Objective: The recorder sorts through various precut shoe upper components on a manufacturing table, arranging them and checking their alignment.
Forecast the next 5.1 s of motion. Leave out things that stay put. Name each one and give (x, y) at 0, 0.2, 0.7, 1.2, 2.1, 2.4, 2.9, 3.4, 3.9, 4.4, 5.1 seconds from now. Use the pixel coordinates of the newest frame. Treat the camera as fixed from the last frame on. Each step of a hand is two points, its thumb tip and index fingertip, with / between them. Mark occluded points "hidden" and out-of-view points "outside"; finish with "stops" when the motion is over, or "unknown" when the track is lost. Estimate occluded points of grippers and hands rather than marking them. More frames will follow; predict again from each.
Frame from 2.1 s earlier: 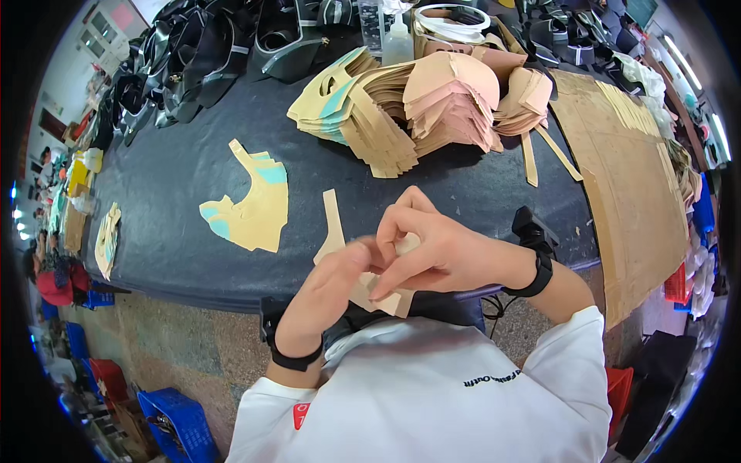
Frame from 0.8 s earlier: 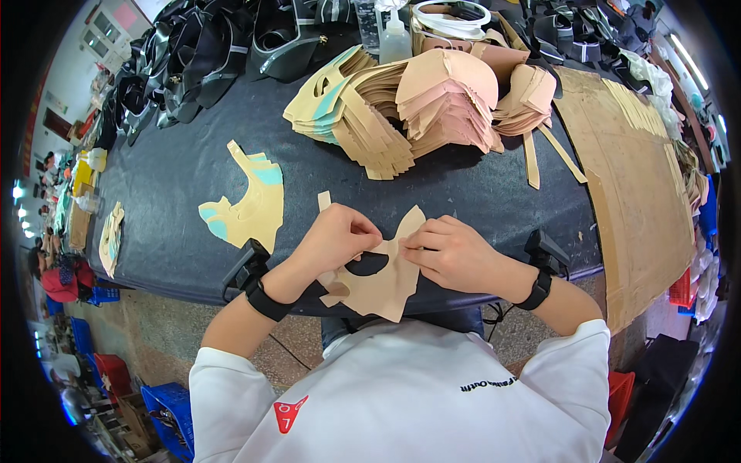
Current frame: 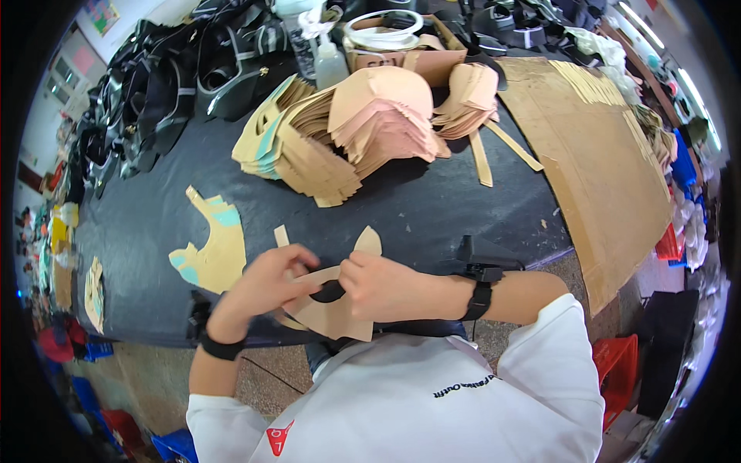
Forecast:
beige shoe upper cutout: (338, 321) (339, 319) (353, 306) (332, 330) (332, 328) (330, 331) (327, 329) (329, 325) (335, 326) (342, 327) (344, 330)
narrow beige strap: (315, 278) (293, 274) (297, 269) (289, 279) (291, 278) (291, 278) (305, 280) (311, 275) (311, 273) (292, 266) (293, 268)
pink curved heel piece: (471, 87) (471, 87) (476, 85) (472, 86) (475, 85) (515, 79) (477, 115) (421, 179) (406, 192) (404, 211) (406, 206)
left hand: (316, 288)/(313, 271) (243, 275)/(236, 261) (316, 325)/(321, 307) (287, 334)/(297, 320) (288, 332)/(296, 318) (287, 333)/(297, 320) (275, 275)/(269, 257) (308, 245)/(296, 221) (346, 241)/(347, 241) (360, 247)/(355, 252) (361, 245)/(355, 250)
right hand: (368, 297)/(371, 288) (374, 299)/(377, 292) (480, 111)/(481, 103) (478, 101)/(486, 105) (478, 103)/(485, 106) (533, 66)/(540, 73) (533, 65)/(521, 71) (433, 202)/(439, 181) (401, 235)/(400, 228) (406, 258)/(389, 247) (397, 259)/(380, 243)

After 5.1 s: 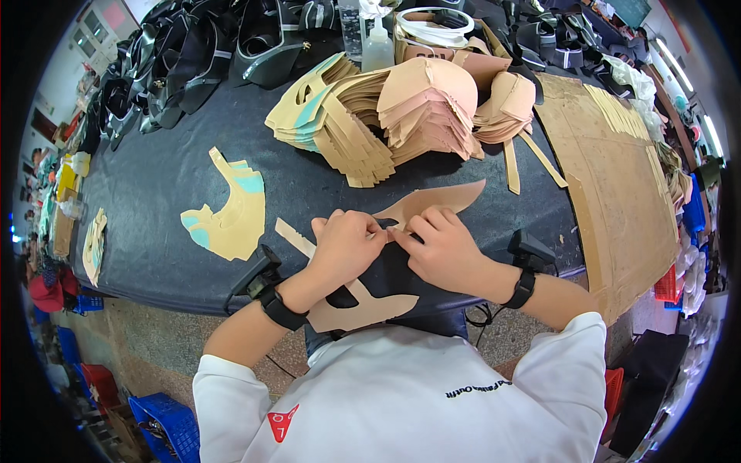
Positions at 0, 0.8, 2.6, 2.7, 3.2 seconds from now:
beige shoe upper cutout: (352, 316) (342, 294) (292, 115) (293, 114) (303, 115)
narrow beige strap: (307, 247) (325, 258) (326, 113) (324, 113) (309, 115)
pink curved heel piece: (434, 200) (424, 202) (429, 80) (426, 79) (430, 87)
left hand: (381, 232)/(374, 237) (361, 319)/(384, 300) (300, 64)/(306, 71) (300, 64)/(305, 71) (303, 74)/(298, 69)
right hand: (416, 252)/(402, 233) (433, 227)/(430, 222) (423, 54)/(413, 58) (422, 53)/(413, 57) (436, 50)/(435, 48)

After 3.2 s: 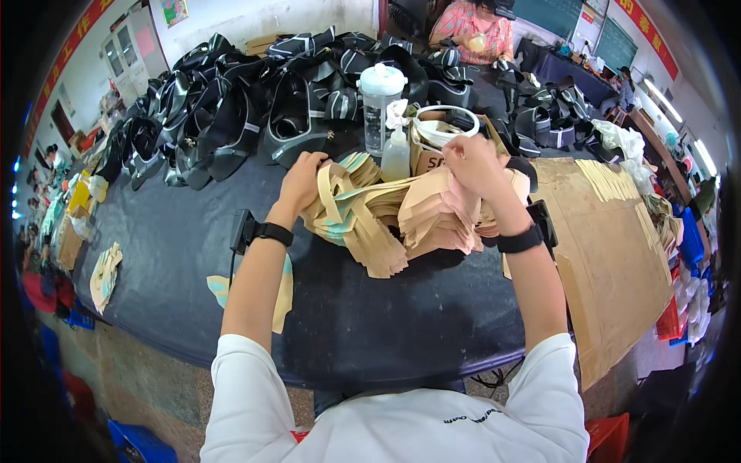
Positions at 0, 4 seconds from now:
narrow beige strap: (331, 203) (349, 207)
beige shoe upper cutout with teal marks: (278, 295) (263, 285)
left hand: (329, 165)/(324, 159) (293, 293)/(268, 280)

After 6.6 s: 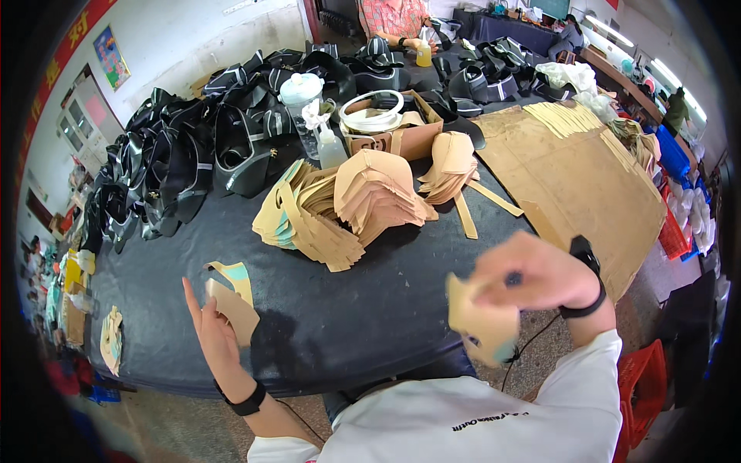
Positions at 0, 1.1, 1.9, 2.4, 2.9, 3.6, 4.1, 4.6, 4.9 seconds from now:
beige shoe upper cutout with teal marks: (484, 322) (403, 333) stops
bunch of beige straps: hidden hidden hidden hidden (647, 176) (647, 176) (644, 182) (645, 184) (633, 180)
left hand: (214, 300)/(199, 279) (438, 381)/(447, 344) (459, 362)/(442, 328) (466, 378)/(470, 353) (468, 397)/(472, 392) (492, 341)/(489, 341) (507, 311)/(502, 314) (497, 322)/(492, 326) (459, 353)/(456, 355)
right hand: (484, 301)/(477, 291) (371, 345)/(353, 323) (339, 279)/(327, 286) (447, 318)/(439, 312) (623, 313)/(619, 311) (656, 232)/(658, 229) (648, 205)/(659, 199) (650, 206)/(652, 206) (643, 202)/(642, 204)

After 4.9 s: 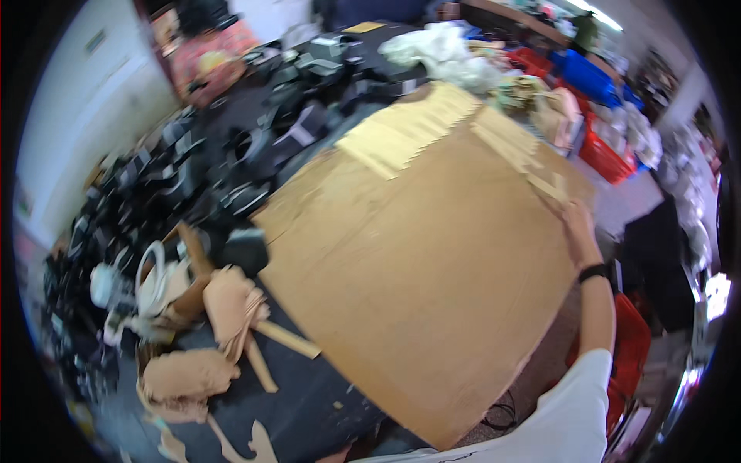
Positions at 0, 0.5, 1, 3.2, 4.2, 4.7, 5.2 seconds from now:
bunch of beige straps: (550, 189) (536, 215) outside (181, 431) stops
narrow beige strap: hidden hidden hidden (280, 441) outside outside (250, 443)
left hand: (348, 432)/(351, 429) (380, 450)/(395, 447) (291, 458)/(298, 440) outside outside outside (262, 431)/(266, 432)
right hand: (572, 207)/(571, 206) (549, 219)/(544, 216) outside (275, 426)/(275, 425) outside outside (276, 447)/(271, 439)

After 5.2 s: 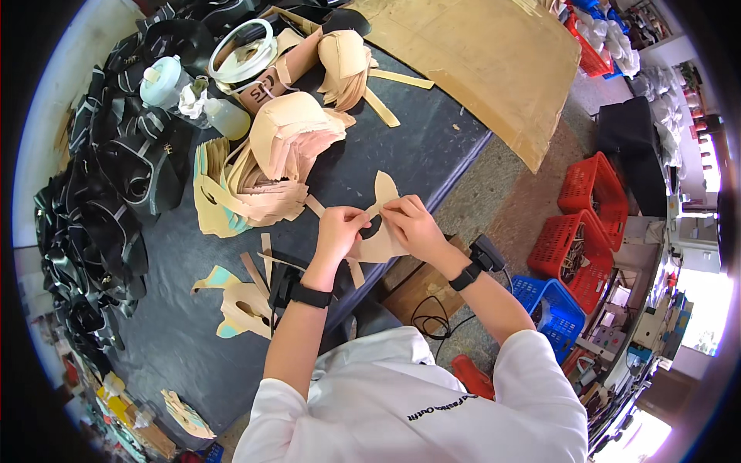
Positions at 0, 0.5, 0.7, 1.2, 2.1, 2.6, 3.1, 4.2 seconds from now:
beige shoe upper cutout with teal marks: (382, 241) (378, 245) (376, 246) (369, 246) (395, 228) (328, 279) (353, 297) (350, 295)
narrow beige strap: (354, 241) (356, 231) (356, 233) (353, 224) (342, 230) (334, 257) (351, 262) (313, 269)
second pink curved heel piece: (344, 56) (344, 56) (344, 56) (344, 56) (372, 26) (396, 158) (406, 158) (359, 191)
left hand: (366, 215)/(367, 219) (370, 215)/(368, 222) (370, 212)/(368, 221) (343, 229)/(336, 231) (386, 251)/(385, 238) (350, 307)/(357, 289) (337, 240)/(325, 225) (319, 233)/(321, 236)
right hand: (391, 221)/(386, 210) (392, 226)/(385, 214) (389, 229)/(382, 214) (386, 238)/(383, 221) (391, 22)/(402, 27) (418, 147)/(419, 131) (383, 168)/(389, 157) (365, 225)/(353, 216)

